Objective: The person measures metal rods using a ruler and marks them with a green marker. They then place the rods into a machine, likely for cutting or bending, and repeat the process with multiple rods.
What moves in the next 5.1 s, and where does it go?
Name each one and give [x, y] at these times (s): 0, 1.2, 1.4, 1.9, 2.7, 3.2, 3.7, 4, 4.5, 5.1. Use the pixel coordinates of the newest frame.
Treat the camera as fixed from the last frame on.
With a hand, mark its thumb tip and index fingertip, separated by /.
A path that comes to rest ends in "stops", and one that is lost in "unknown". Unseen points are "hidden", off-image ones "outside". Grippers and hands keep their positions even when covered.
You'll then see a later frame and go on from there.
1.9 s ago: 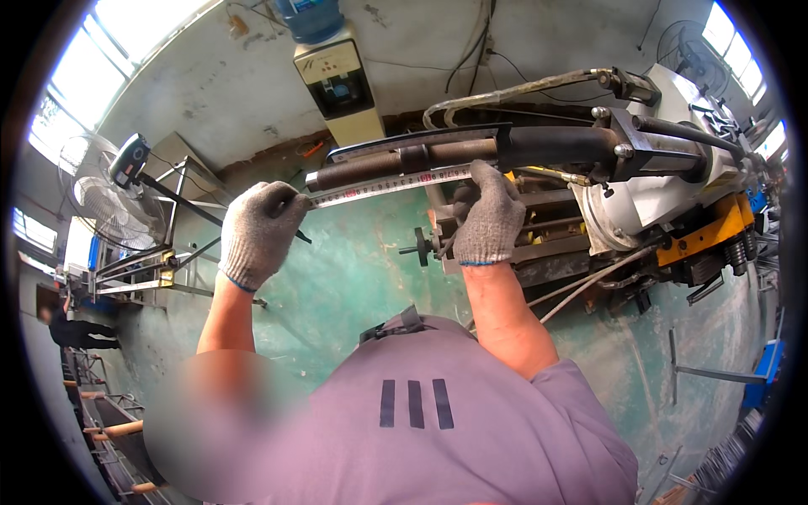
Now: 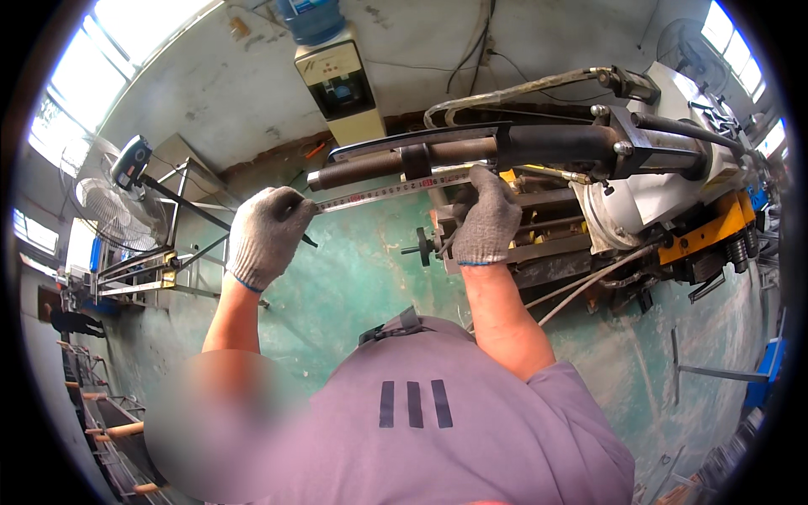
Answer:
green tape measure: [303, 210] [304, 208] [304, 206] [305, 207] [402, 310] [510, 366] [627, 380] [669, 362] [699, 341] [739, 302]
left hand: [309, 207]/[300, 208] [310, 205]/[301, 206] [311, 205]/[301, 205] [311, 204]/[302, 205] [408, 294]/[402, 301] [522, 366]/[521, 362] [617, 386]/[615, 379] [665, 366]/[660, 366] [701, 343]/[701, 340] [744, 299]/[740, 304]
right hand: [481, 168]/[475, 184] [479, 167]/[474, 184] [480, 167]/[474, 184] [480, 168]/[473, 186] [488, 265]/[483, 272] [610, 355]/[604, 358] unknown

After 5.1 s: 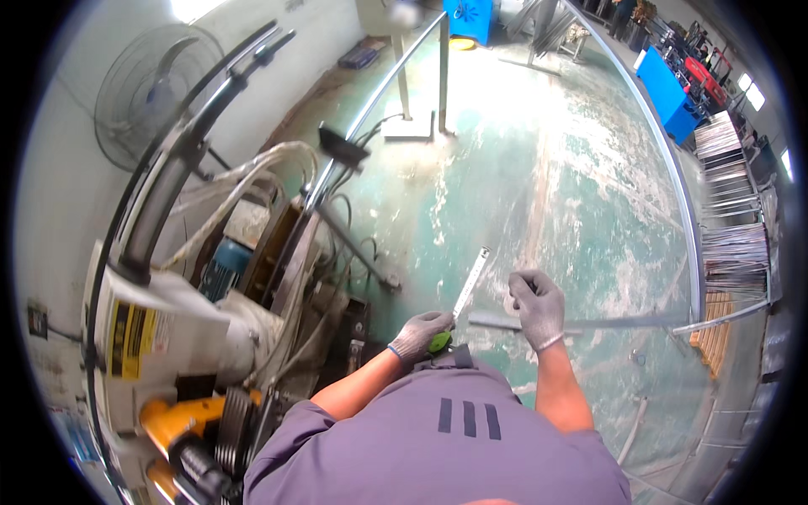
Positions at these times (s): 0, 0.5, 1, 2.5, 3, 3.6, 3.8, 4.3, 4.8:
green tape measure: [439, 341] [494, 174] [495, 87] [423, 4] [383, 2] [339, 20] [327, 26] [303, 47] [304, 74]
metal hex key: hidden hidden hidden hidden outside [329, 16] [315, 25] [298, 45] [276, 75]
left hand: [451, 314]/[453, 326] [501, 165]/[498, 178] [495, 76]/[497, 86] [420, 2]/[422, 7] [376, 0]/[379, 3] [330, 21]/[333, 23] [317, 27]/[321, 29] [293, 48]/[296, 55] [297, 78]/[297, 81]
right hand: [512, 280]/[513, 278] [530, 135]/[528, 144] [507, 70]/[507, 76] outside/[412, 1] outside/[364, 2] [326, 15]/[328, 18] [312, 24]/[315, 26] [288, 45]/[290, 49] [274, 74]/[278, 76]

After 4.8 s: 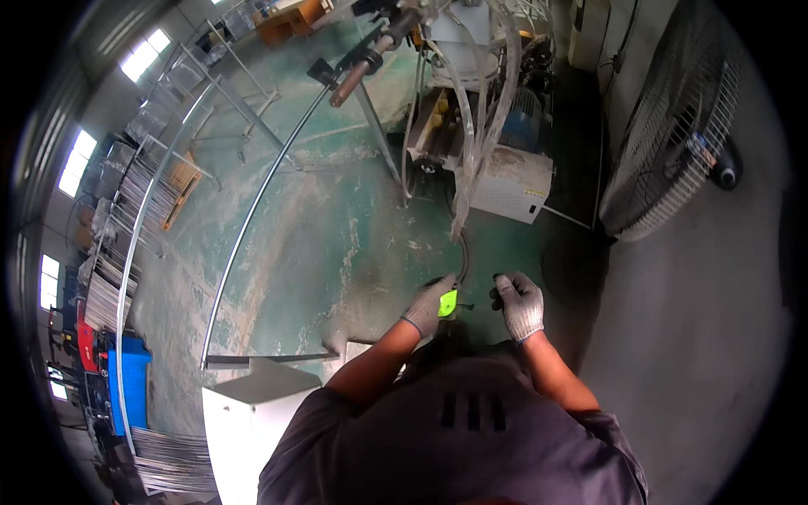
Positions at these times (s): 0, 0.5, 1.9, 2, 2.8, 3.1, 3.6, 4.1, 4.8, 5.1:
green tape measure: [447, 303] [383, 198] [367, 101] [368, 102] [370, 99] [369, 97] [368, 98] [372, 98] [370, 102] [366, 102]
metal hex key: [497, 280] [465, 142] hidden hidden hidden hidden hidden hidden [385, 63] [383, 61]
left hand: [449, 274]/[457, 286] [369, 170]/[387, 181] [364, 74]/[389, 81] [363, 74]/[389, 80] [367, 69]/[392, 76] [373, 65]/[394, 71] [374, 67]/[394, 71] [376, 67]/[397, 71] [374, 72]/[396, 78] [370, 75]/[392, 81]
right hand: [501, 279]/[496, 285] [468, 137]/[464, 144] [386, 64]/[392, 66] [391, 65]/[397, 68] [386, 61]/[393, 62] [393, 73]/[393, 62] [397, 69]/[400, 59] [392, 69]/[395, 65] [387, 61]/[393, 58] [383, 62]/[389, 55]

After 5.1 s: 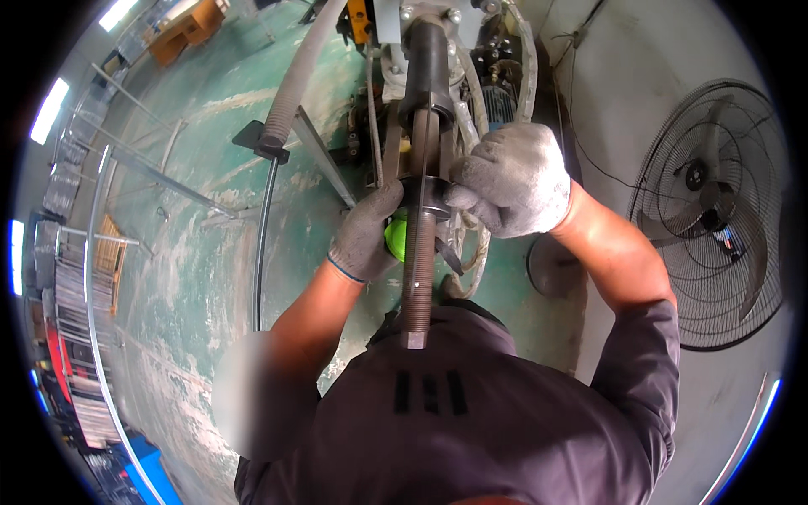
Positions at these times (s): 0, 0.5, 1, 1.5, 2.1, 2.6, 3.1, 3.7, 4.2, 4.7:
green tape measure: [396, 239] [390, 238] [393, 239] [387, 282] [387, 290] [410, 306] [437, 374] [505, 465] hidden hidden
metal hex key: [454, 193] [449, 191] [505, 142] [450, 240] [454, 237] [486, 213] [452, 334] [419, 423] hidden hidden
left hand: [389, 180]/[430, 188] [385, 180]/[423, 185] [392, 185]/[423, 189] [417, 278]/[413, 259] [413, 287]/[409, 274] [418, 281]/[422, 280] [423, 363]/[422, 356] [493, 470]/[486, 462] outside outside
right hand: [453, 192]/[468, 179] [450, 193]/[466, 179] [476, 164]/[487, 148] [458, 183]/[409, 199] [444, 180]/[406, 197] [471, 203]/[456, 213] [412, 300]/[414, 306] [422, 429]/[429, 423] [446, 431]/[446, 425] [430, 470]/[425, 467]

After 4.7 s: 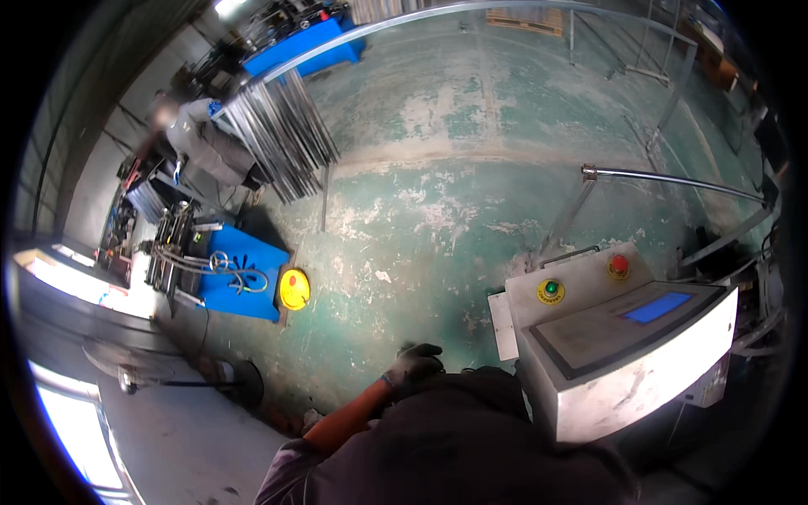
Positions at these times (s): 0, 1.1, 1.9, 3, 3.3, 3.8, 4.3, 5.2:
green tape measure: hidden [439, 150] [586, 105] [713, 160] [711, 159] [719, 164] [735, 165] [763, 168]
metal hex key: hidden [506, 197] [643, 39] [769, 256] [739, 292] hidden hidden hidden
left hand: [432, 369]/[439, 350] [449, 149]/[457, 150] [596, 110]/[600, 120] [717, 166]/[719, 177] [716, 168]/[716, 177] [722, 172]/[721, 177] [727, 176]/[724, 180] [763, 171]/[764, 181]
right hand: [518, 360]/[516, 354] [503, 198]/[505, 199] [617, 28]/[624, 31] [770, 250]/[767, 259] [742, 291]/[739, 291] [710, 312]/[699, 313] [717, 305]/[705, 305] [770, 209]/[770, 221]

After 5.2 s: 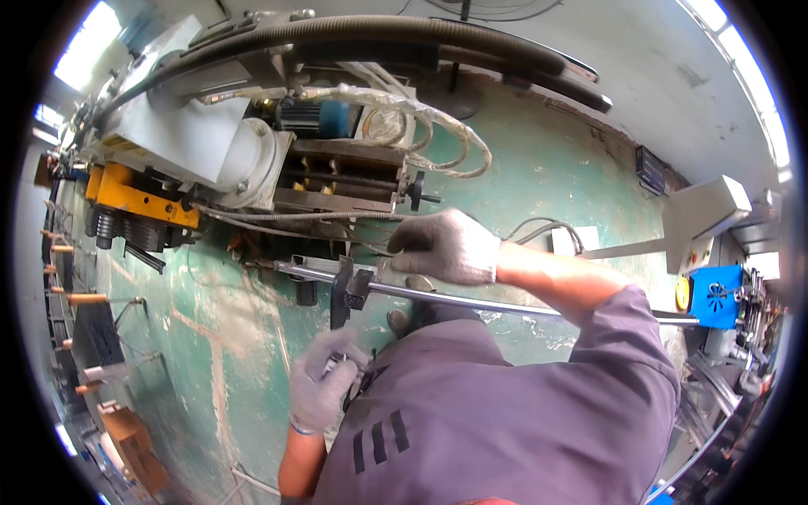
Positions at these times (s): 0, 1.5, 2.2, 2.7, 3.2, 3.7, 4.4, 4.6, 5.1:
green tape measure: [338, 370] [530, 160] [588, 184] [609, 162] [612, 139] [612, 132] stops
left hand: [350, 363]/[350, 338] [529, 132]/[536, 122] [406, 75]/[420, 69] [477, 105]/[490, 119] [472, 81]/[486, 101] [473, 80]/[483, 92] stops
right hand: [400, 268]/[397, 244] [512, 162]/[512, 128] [569, 184]/[569, 170] [601, 161]/[600, 162] [597, 135]/[602, 143] [598, 127]/[603, 135] stops

